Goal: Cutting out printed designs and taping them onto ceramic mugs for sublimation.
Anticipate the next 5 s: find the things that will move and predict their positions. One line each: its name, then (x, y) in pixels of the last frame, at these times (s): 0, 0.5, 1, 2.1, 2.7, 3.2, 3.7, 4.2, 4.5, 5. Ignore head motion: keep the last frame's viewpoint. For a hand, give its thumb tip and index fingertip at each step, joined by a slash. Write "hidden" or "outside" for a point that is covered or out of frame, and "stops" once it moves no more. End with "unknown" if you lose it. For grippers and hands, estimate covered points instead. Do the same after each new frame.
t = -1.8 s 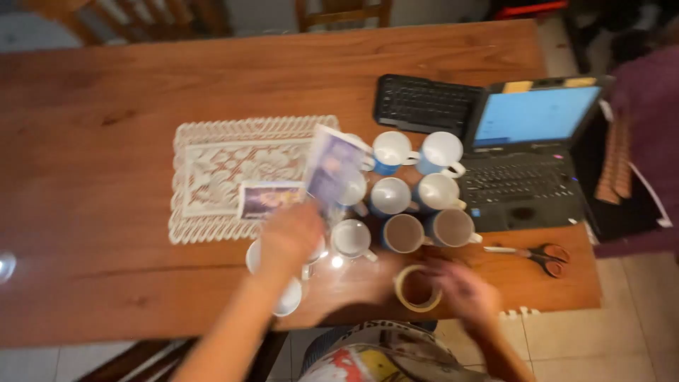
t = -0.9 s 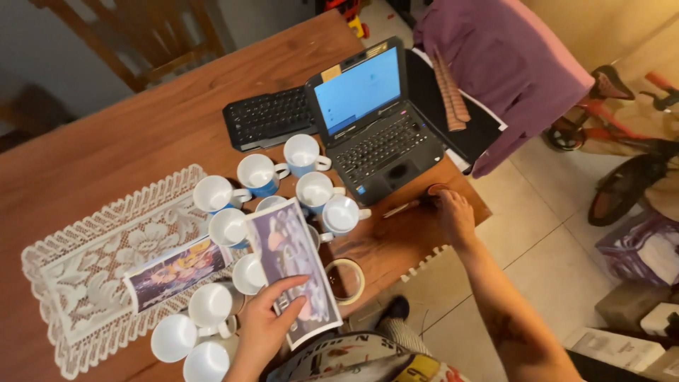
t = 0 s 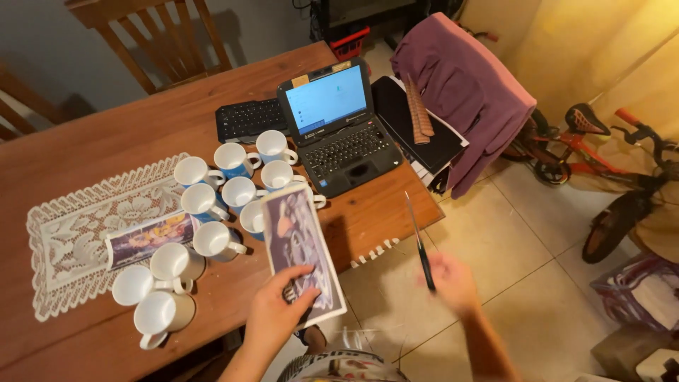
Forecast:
purple Stitch "Felipe" printed sheet: (300, 255) (386, 227) (407, 239) (382, 243) (381, 248) (384, 250) (383, 251) (404, 283) (407, 282) (410, 281)
black and red scissors: (421, 248) (460, 366) (463, 377) (460, 381) (458, 375) (456, 374) (452, 366) outside outside outside
left hand: (313, 290)/(310, 270) (404, 295)/(399, 262) (426, 310)/(422, 279) (419, 325)/(409, 288) (421, 332)/(411, 294) (420, 329)/(410, 294) (421, 330)/(406, 290) (440, 367)/(427, 315) (444, 365)/(430, 313) (445, 361)/(433, 310)
right hand: (430, 271)/(420, 261) outside outside outside outside outside outside outside outside outside

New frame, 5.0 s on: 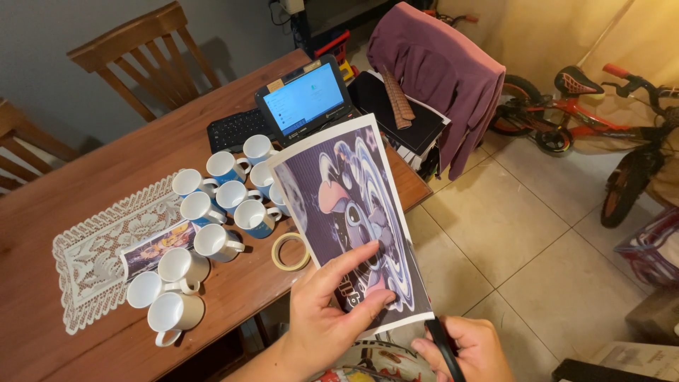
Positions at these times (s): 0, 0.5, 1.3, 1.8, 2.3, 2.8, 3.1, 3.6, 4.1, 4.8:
purple Stitch "Felipe" printed sheet: (351, 225) (369, 241) (370, 242) (372, 271) (381, 290) (383, 295) (382, 295) (379, 295) (375, 295) (390, 307)
black and red scissors: (433, 325) (446, 340) (448, 349) (452, 338) stops
left hand: (390, 292)/(373, 247) (405, 310)/(390, 261) (404, 309)/(389, 262) (378, 276)/(368, 230) (384, 291)/(375, 243) (387, 299)/(379, 248) (385, 301)/(376, 249) (385, 302)/(374, 249) (388, 304)/(370, 237) (400, 314)/(384, 248)
right hand: (414, 342)/(436, 356) (414, 339)/(418, 347) (428, 345)/(430, 352) (412, 338)/(418, 334) (412, 345)/(414, 340) (408, 350)/(406, 339) (411, 348)/(410, 341) (416, 345)/(416, 342) (423, 345)/(437, 351) (411, 349)/(415, 341)

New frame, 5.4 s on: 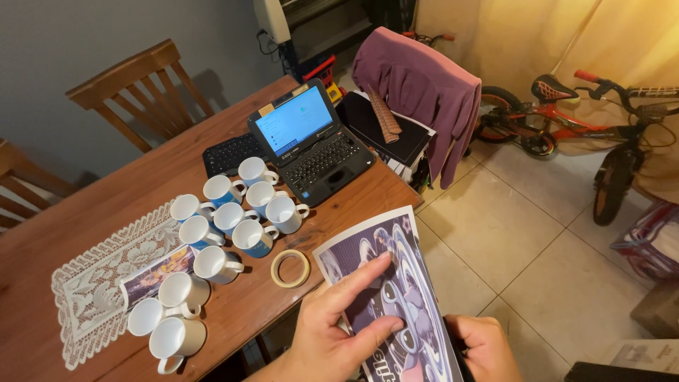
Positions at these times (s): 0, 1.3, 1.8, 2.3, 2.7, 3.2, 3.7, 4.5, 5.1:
purple Stitch "Felipe" printed sheet: (390, 312) (402, 326) (404, 336) (408, 316) (377, 260) (308, 262) (285, 271) (292, 286) (285, 284)
black and red scissors: (455, 340) (460, 336) (457, 324) (497, 213) (503, 243) (430, 273) (408, 301) (412, 300) (412, 296)
left hand: (402, 323)/(385, 259) (414, 339)/(404, 275) (415, 348)/(409, 284) (413, 319)/(440, 255) (421, 283)/(429, 264) (373, 254)/(374, 249) (368, 248)/(368, 229) (390, 280)/(386, 247) (384, 271)/(378, 243)
right hand: (417, 347)/(415, 343) (412, 349)/(404, 336) (412, 345)/(404, 329) (471, 262)/(470, 262) (449, 263)/(451, 264) (407, 312)/(408, 307) (395, 348)/(406, 344) (397, 345)/(410, 349) (398, 342)/(417, 345)

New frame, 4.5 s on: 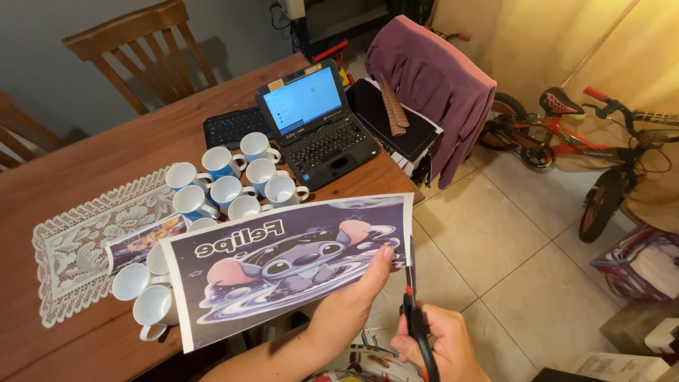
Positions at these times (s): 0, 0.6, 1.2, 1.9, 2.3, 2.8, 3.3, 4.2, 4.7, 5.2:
purple Stitch "Felipe" printed sheet: (292, 267) (286, 265) (289, 272) (303, 279) (303, 278) (313, 282) (369, 236) (387, 229) (291, 223) (266, 254)
black and red scissors: (410, 294) (408, 290) (405, 290) (410, 289) (412, 289) (417, 296) (506, 261) (509, 225) (421, 266) (401, 285)
left hand: (392, 272)/(391, 239) (389, 263)/(384, 234) (388, 256)/(390, 236) (397, 262)/(391, 241) (400, 265)/(396, 247) (408, 268)/(407, 253) (417, 294)/(411, 290) (391, 290)/(356, 279) (372, 231)/(372, 220) (381, 240)/(371, 217)
right hand: (390, 336)/(402, 342) (390, 334)/(408, 338) (388, 332)/(405, 337) (391, 329)/(409, 336) (392, 326)/(410, 335) (397, 324)/(409, 331) (462, 287)/(458, 280) (447, 245)/(438, 246) (396, 314)/(391, 311) (378, 334)/(387, 332)

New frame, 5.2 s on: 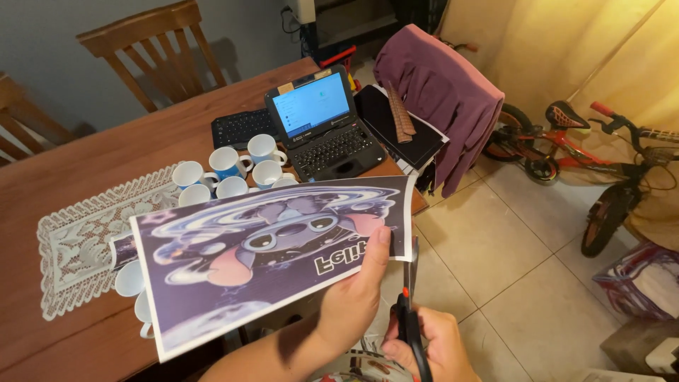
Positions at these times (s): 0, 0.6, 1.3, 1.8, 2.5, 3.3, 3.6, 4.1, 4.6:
purple Stitch "Felipe" printed sheet: (274, 257) (277, 272) (283, 270) (276, 273) (277, 275) (279, 275) (279, 275) (277, 276) (287, 283)
left hand: (389, 248)/(380, 224) (400, 244)/(389, 229) (403, 244)/(394, 222) (405, 245)/(427, 241) (402, 244)/(426, 242) (402, 251)/(392, 231) (400, 243)/(427, 244) (399, 244)/(426, 243) (404, 254)/(432, 256)
right hand: (383, 343)/(391, 341) (388, 347)/(402, 343) (391, 342)/(408, 340) (389, 340)/(400, 343) (387, 341)/(404, 345) (388, 337)/(402, 339) (387, 337)/(400, 339) (387, 333)/(400, 340) (389, 337)/(405, 343)

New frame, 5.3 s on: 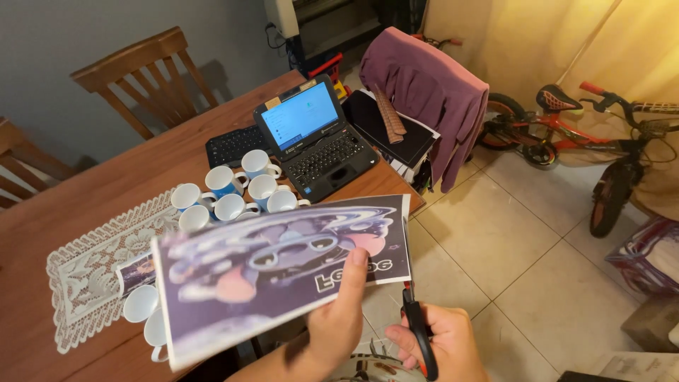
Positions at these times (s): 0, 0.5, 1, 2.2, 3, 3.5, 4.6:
purple Stitch "Felipe" printed sheet: (284, 271) (291, 295) (297, 299) (425, 287) (315, 201) (327, 205) (318, 206)
black and red scissors: (408, 289) (410, 300) (414, 306) (537, 254) (415, 303) (413, 313) (414, 315)
left hand: (361, 256)/(353, 231) (370, 271)/(358, 248) (372, 277)/(374, 269) (329, 277)/(323, 238) (349, 272)/(339, 237) (363, 289)/(357, 251) (366, 295)/(357, 256)
right hand: (387, 331)/(403, 336) (391, 325)/(400, 338) (396, 326)/(404, 340) (498, 294)/(507, 295) (401, 359)/(404, 344) (400, 376)/(406, 355) (400, 371)/(416, 368)

